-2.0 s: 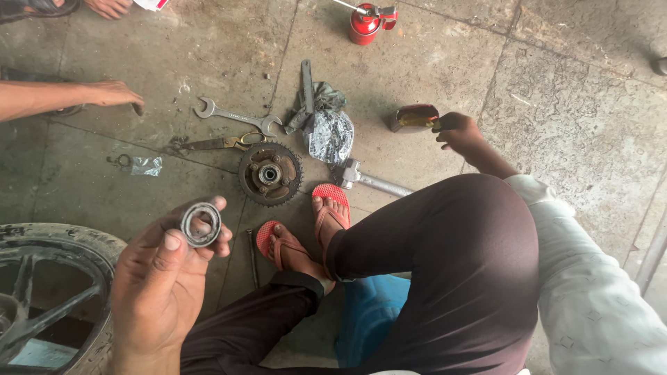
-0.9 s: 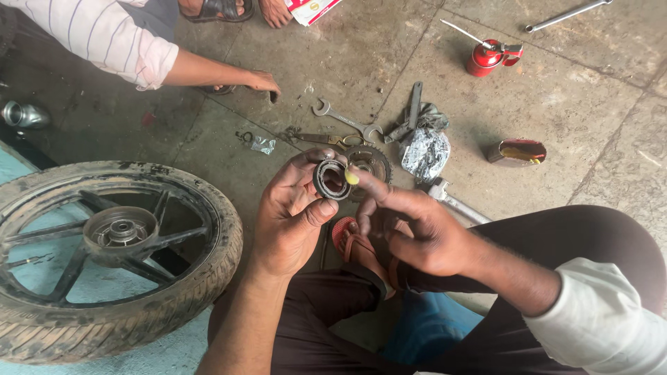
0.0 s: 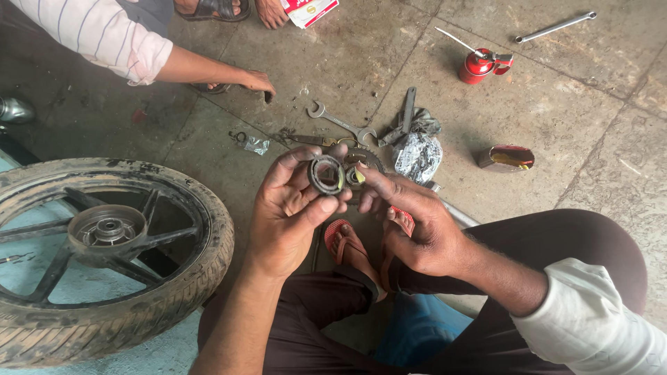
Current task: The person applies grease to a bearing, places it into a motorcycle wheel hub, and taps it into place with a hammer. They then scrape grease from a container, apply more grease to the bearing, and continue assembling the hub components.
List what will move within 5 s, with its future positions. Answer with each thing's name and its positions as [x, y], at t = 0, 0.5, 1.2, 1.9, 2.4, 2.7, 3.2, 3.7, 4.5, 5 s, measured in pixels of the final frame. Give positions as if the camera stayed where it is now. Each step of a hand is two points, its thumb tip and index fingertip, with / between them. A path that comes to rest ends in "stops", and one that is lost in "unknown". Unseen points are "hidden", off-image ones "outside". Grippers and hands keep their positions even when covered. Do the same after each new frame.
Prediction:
metal ring bearing: [326, 175] [330, 177] [333, 176] [324, 170] [300, 170] [297, 162] [324, 167] [322, 177] stops
left hand: [325, 200]/[318, 156] [320, 195]/[316, 152] [331, 199]/[321, 158] [328, 194]/[307, 154] [286, 182]/[286, 151] [281, 178]/[282, 148] [309, 179]/[314, 140] [311, 193]/[312, 155] [318, 198]/[315, 154] [336, 203]/[306, 149]
right hand: [397, 231]/[360, 169] [387, 233]/[353, 165] [396, 227]/[355, 177] [440, 186]/[415, 166] [537, 160]/[523, 153] [535, 163]/[521, 153] [470, 210]/[429, 152] [391, 233]/[345, 166] [391, 229]/[351, 185] [377, 211]/[370, 143]

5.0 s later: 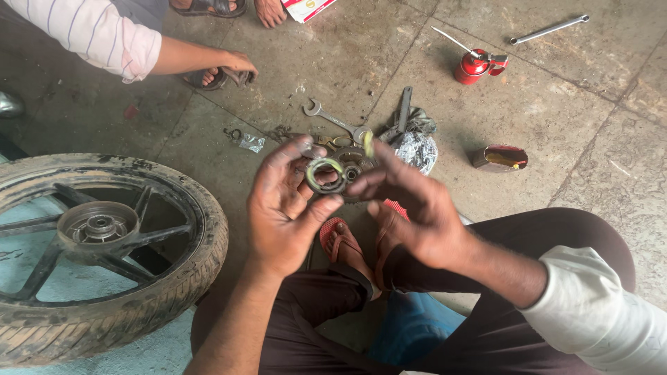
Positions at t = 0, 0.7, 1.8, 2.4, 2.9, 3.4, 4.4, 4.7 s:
metal ring bearing: [325, 176] [354, 197] [328, 182] [324, 171] [318, 168] [346, 178] [330, 169] [328, 169]
left hand: [336, 201]/[307, 145] [331, 192]/[348, 190] [305, 184]/[320, 186] [307, 180]/[320, 166] [308, 185]/[317, 171] [341, 195]/[346, 190] [315, 183]/[326, 174] [316, 184]/[324, 178]
right hand: [377, 210]/[372, 140] [378, 201]/[378, 132] [392, 215]/[351, 181] [381, 207]/[351, 159] [376, 210]/[342, 170] [391, 194]/[366, 171] [399, 212]/[358, 173] [391, 215]/[349, 178]

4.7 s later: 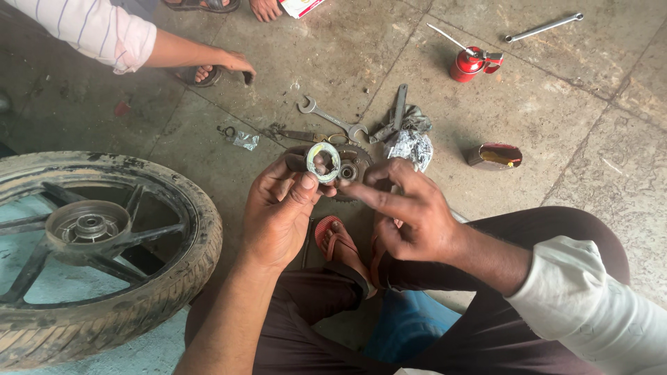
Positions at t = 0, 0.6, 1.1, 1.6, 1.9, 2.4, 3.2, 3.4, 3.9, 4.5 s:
metal ring bearing: [323, 162] [339, 173] [338, 175] [328, 167] [303, 163] [302, 156] [306, 154] [323, 162] [343, 188] [347, 186]
left hand: [310, 178]/[319, 171] [336, 192]/[332, 163] [338, 192]/[340, 151] [326, 183]/[326, 144] [300, 176]/[295, 140] [292, 172]/[296, 155] [307, 178]/[299, 130] [323, 181]/[321, 140] [335, 195]/[346, 170] [345, 200]/[352, 173]
right hand: [387, 209]/[344, 171] [394, 200]/[358, 174] [393, 208]/[349, 180] [390, 219]/[347, 182] [460, 129]/[463, 112] [519, 169]/[510, 160] [536, 162]/[527, 149] [505, 151]/[486, 124] [407, 207]/[347, 189] [396, 208]/[352, 189]

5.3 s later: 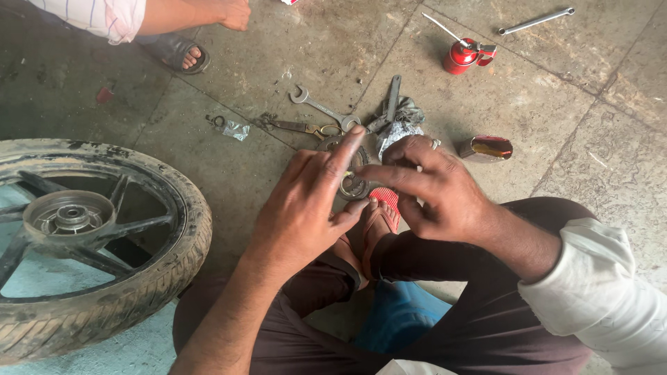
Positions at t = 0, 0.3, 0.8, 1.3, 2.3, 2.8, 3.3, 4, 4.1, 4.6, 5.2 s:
metal ring bearing: [352, 185] [352, 190] hidden hidden [341, 164] [342, 162] [344, 162] [346, 155] stops
silver metal hammer: [426, 187] [426, 187] [426, 187] [426, 187] [426, 187] [426, 187] [426, 187] [374, 161] [359, 152] [340, 145] [355, 155]
left hand: [367, 209]/[352, 131] [368, 214]/[354, 131] [363, 196]/[365, 136] [350, 189]/[355, 126] [348, 170]/[337, 156] [350, 168]/[338, 155] [350, 172]/[336, 153] [348, 190]/[344, 161] [349, 192]/[344, 162] [351, 195]/[346, 163] [265, 163]/[251, 149]
right hand: [404, 192]/[366, 174] [384, 203]/[353, 181] [388, 203]/[364, 185] [383, 204]/[353, 180] [432, 135]/[410, 122] [434, 133]/[414, 125] [464, 166]/[461, 156] [392, 185]/[395, 158] [377, 175]/[380, 153] [359, 163]/[364, 148] [373, 174]/[377, 157]

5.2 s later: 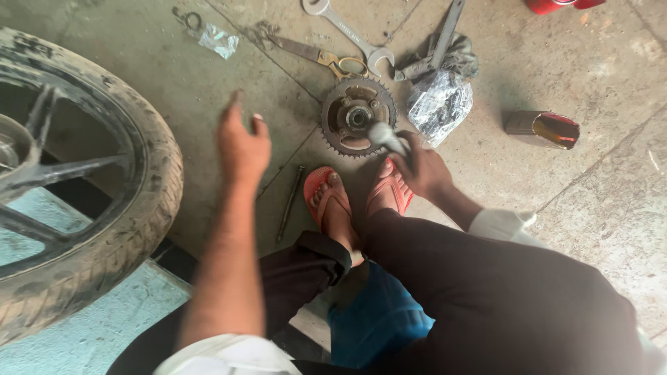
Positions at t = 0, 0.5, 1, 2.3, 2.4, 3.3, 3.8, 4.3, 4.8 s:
silver metal hammer: [391, 142] [476, 188] [480, 204] stops
dark greasy rag: [455, 57] [455, 57] [455, 57] [555, 109] [485, 128] [551, 22] [563, 30] [462, 66] [462, 66]
left hand: [257, 117]/[239, 91] [216, 248]/[184, 192] [285, 223]/[269, 162] [341, 126]/[365, 134] [385, 139]/[406, 150] [306, 118]/[298, 127] [332, 183]/[312, 162] [261, 156]/[241, 138] [165, 163]/[156, 167]
right hand: [393, 156]/[402, 133] [457, 199]/[481, 182] [444, 127]/[430, 82] [620, 130]/[633, 48] [538, 189]/[543, 93] [598, 43]/[610, 33] [666, 14]/outside outside [395, 155]/[373, 130]

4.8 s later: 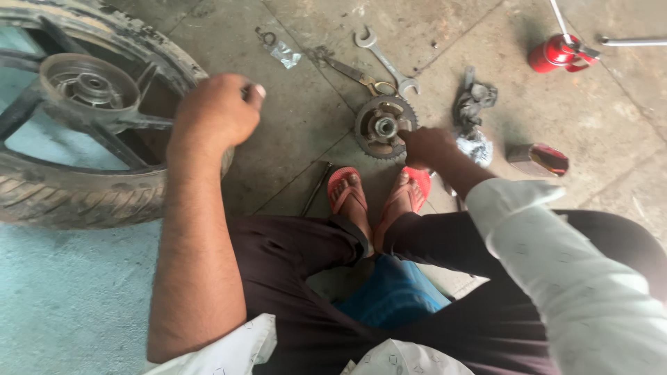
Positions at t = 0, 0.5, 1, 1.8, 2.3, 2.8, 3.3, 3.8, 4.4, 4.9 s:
left hand: [259, 88]/[248, 94] [183, 66]/[179, 68] [252, 104]/[236, 124] [293, 99]/[280, 92] [291, 105]/[276, 102] [102, 63]/[77, 50] [47, 262]/[14, 263] [306, 233]/[292, 225] [295, 226]/[287, 222] [289, 213]/[283, 212]
right hand: [418, 156]/[403, 134] [410, 150]/[410, 138] [406, 148]/[412, 138] [415, 238]/[412, 228] [406, 226]/[400, 213] [407, 223]/[396, 212] [420, 225]/[409, 209] unknown

